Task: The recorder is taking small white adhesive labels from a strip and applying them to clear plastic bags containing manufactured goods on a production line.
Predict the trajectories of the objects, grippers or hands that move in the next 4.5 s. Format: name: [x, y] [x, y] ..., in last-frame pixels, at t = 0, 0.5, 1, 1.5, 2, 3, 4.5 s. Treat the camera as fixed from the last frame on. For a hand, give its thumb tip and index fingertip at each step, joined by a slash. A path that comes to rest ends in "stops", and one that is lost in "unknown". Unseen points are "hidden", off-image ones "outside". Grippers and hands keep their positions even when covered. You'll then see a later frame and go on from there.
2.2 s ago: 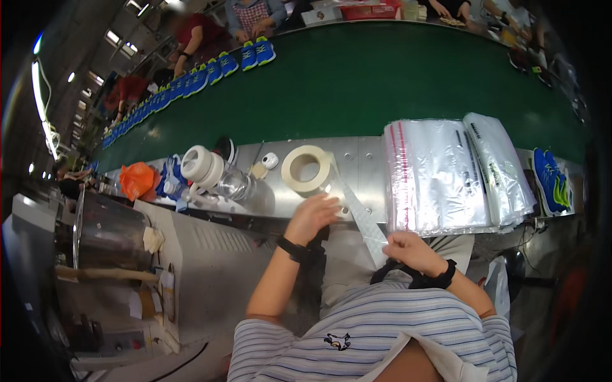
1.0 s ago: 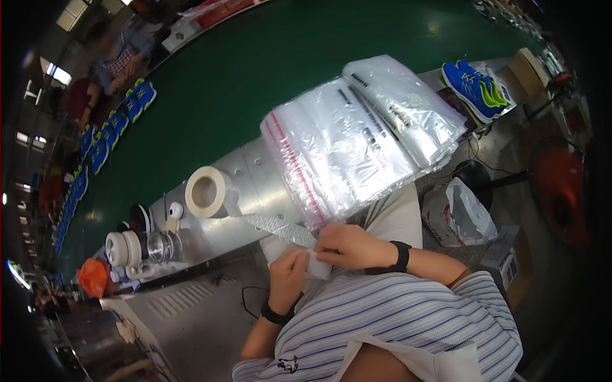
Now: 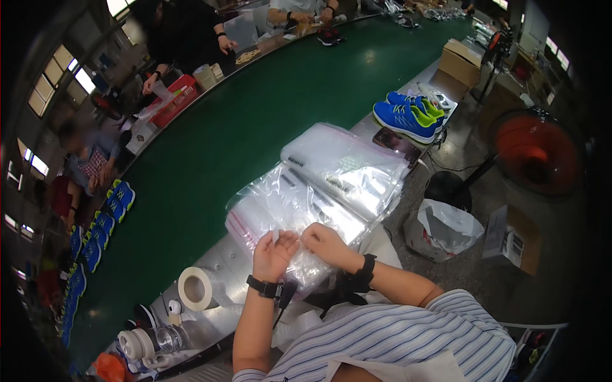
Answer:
label backing strip on a roll: [228, 303] [228, 303] [228, 303] [228, 303] [228, 303] [228, 303] [244, 307]
clear plastic bag: [292, 220] [303, 220] [300, 225] [300, 227] [300, 226] [358, 165] [350, 168]
left hand: [268, 235]/[279, 234] [280, 223]/[305, 228] [246, 312]/[259, 309] [256, 316]/[266, 313] [263, 314]/[273, 313] [284, 322]/[289, 323] [274, 330]/[272, 330]
right hand: [302, 239]/[307, 242] [306, 266]/[306, 250] [301, 265]/[303, 260] [293, 252]/[301, 254] [294, 244]/[299, 247] [413, 187]/[416, 191] [295, 310]/[286, 295]

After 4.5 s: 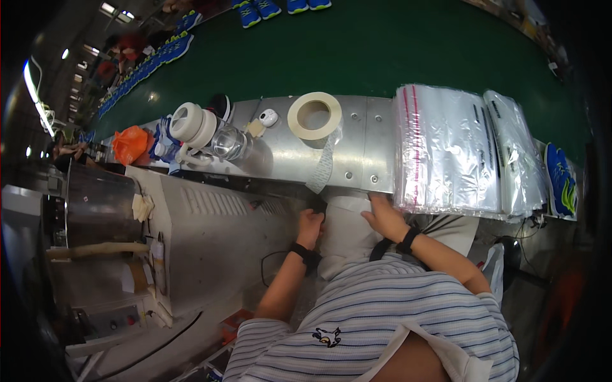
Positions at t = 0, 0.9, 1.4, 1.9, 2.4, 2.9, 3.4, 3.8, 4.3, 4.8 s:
label backing strip on a roll: [322, 172] [347, 187] [315, 182] [376, 180] [380, 180] [366, 136] [366, 136] [366, 136] [366, 136] [340, 172]
clear plastic bag: [447, 151] [447, 151] [447, 151] [447, 151] [447, 151] [447, 143] [450, 142] [456, 144] [515, 153] [508, 155]
small white label: hidden hidden hidden hidden [373, 209] [416, 150] [446, 155] hidden hidden hidden
left hand: [325, 213]/[320, 212] [343, 190]/[352, 185] [305, 166]/[315, 163] [353, 195]/[341, 180] [367, 204]/[370, 205] [410, 141]/[416, 150] [449, 140]/[453, 148] [426, 131]/[432, 152] [313, 208]/[306, 185] [310, 204]/[309, 202]
right hand: [365, 213]/[370, 193] [355, 239]/[347, 220] [345, 216]/[341, 203] [386, 218]/[386, 213] [387, 216]/[394, 215] [442, 162]/[448, 161] [482, 159]/[479, 160] [437, 186]/[443, 169] [540, 212]/[539, 220] [509, 144]/[513, 138]

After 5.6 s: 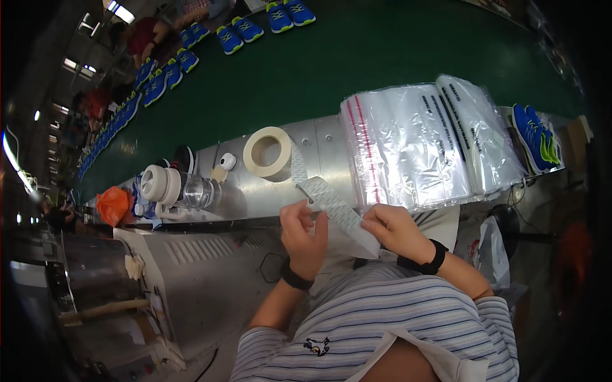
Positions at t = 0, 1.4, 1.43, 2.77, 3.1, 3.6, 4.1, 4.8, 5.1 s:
label backing strip on a roll: [333, 204] [293, 194] [293, 194] [293, 194] [263, 202] [268, 221] [323, 194] [317, 195] [313, 192]
clear plastic bag: [406, 148] [406, 140] [406, 140] [480, 134] [488, 131] [485, 135] stops
left hand: [322, 213]/[305, 203] [369, 157]/[374, 156] [368, 156]/[374, 155] [278, 228]/[277, 227] [275, 230]/[263, 235] [300, 238]/[307, 237] [345, 230]/[346, 222] [315, 214]/[336, 206] [313, 223]/[324, 213]
right hand: [363, 224]/[365, 223] [393, 171]/[402, 166] [397, 170]/[406, 166] [521, 165]/[522, 171] [527, 168]/[532, 165] [392, 214]/[388, 211] [357, 232]/[366, 231] [368, 229]/[371, 225] [349, 222]/[350, 221]

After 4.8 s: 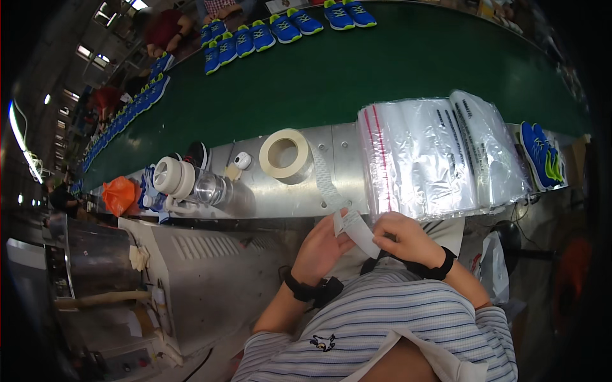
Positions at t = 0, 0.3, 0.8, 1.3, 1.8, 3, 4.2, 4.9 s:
label backing strip on a roll: [335, 199] [330, 196] [336, 180] [315, 192] stops
clear plastic bag: [418, 159] [418, 159] [418, 159] [418, 155] [419, 154] [419, 159] [490, 143] [437, 148]
small white label: [339, 223] [339, 226] [340, 230] [384, 166] [422, 154] [376, 169] hidden hidden
left hand: [329, 218]/[348, 212] [326, 226]/[337, 217] [327, 230]/[338, 218] [377, 167]/[387, 155] [407, 147]/[421, 154] [361, 167]/[376, 167] [310, 295]/[311, 297] [319, 261]/[316, 265]
right hand: [378, 235]/[381, 232] [361, 228]/[361, 227] [351, 220]/[353, 220] [403, 182]/[415, 177] [440, 172]/[441, 171] [418, 177]/[422, 178] [523, 173]/[515, 170] [423, 180]/[427, 181]

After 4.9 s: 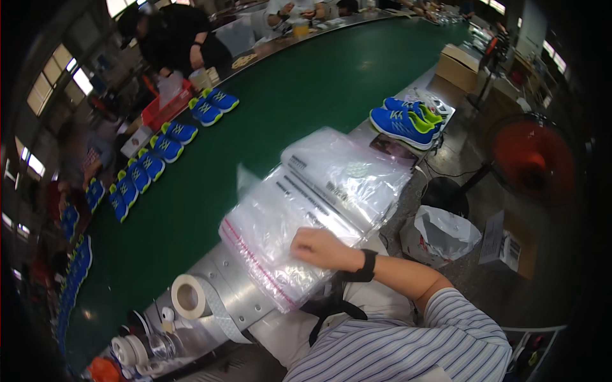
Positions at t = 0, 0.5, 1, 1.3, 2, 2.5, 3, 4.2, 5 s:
label backing strip on a roll: [224, 317] [224, 317] [224, 317] [222, 328] [247, 319] [237, 304] [238, 311] [224, 295] [218, 321]
clear plastic bag: [292, 218] [288, 227] [304, 193] [350, 177] [355, 166] stops
small white label: hidden hidden hidden hidden hidden hidden [233, 324] [242, 325] [267, 259]
left hand: [274, 356]/[275, 359] [292, 285]/[289, 263] [278, 297]/[279, 290] [250, 341]/[250, 341] [276, 324]/[278, 317] [271, 321]/[266, 316] [228, 326]/[233, 319] [233, 328]/[241, 313] [259, 262]/[269, 246]
right hand: [295, 255]/[299, 252] [283, 257]/[286, 264] [348, 170]/[347, 174] [425, 180]/[428, 184] [278, 324]/[282, 322] [273, 316]/[272, 314] [281, 312]/[281, 309] [254, 307]/[260, 307] [324, 216]/[328, 218]

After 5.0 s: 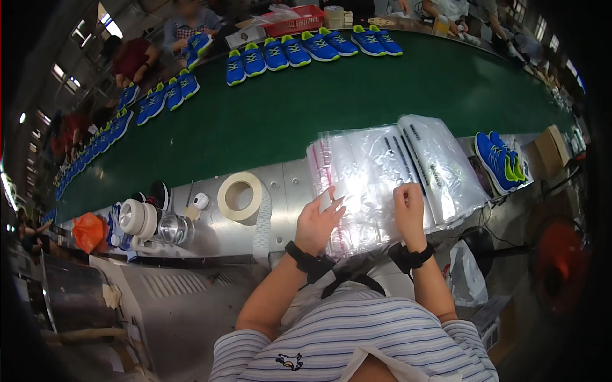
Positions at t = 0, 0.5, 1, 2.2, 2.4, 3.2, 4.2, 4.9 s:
label backing strip on a roll: [262, 231] [262, 231] [262, 231] [262, 231] [262, 231] [262, 231] [278, 246] [270, 220]
clear plastic bag: [365, 186] [367, 179] [366, 181] [358, 183] [357, 186] [436, 161] [426, 173] [426, 173]
small white label: [325, 201] [363, 196] hidden hidden [356, 187] hidden hidden hidden
left hand: [317, 199]/[332, 190] [348, 193]/[368, 187] [312, 210]/[325, 193] [317, 192]/[336, 185] [355, 181]/[364, 183] [241, 252]/[232, 242] [234, 224]/[242, 217] [303, 271]/[304, 264]
right hand: [396, 192]/[398, 196] [378, 215]/[382, 203] [350, 232]/[356, 222] [378, 196]/[378, 200] [397, 192]/[390, 196] [484, 180]/[480, 184] [321, 263]/[323, 265] [307, 266]/[306, 267]

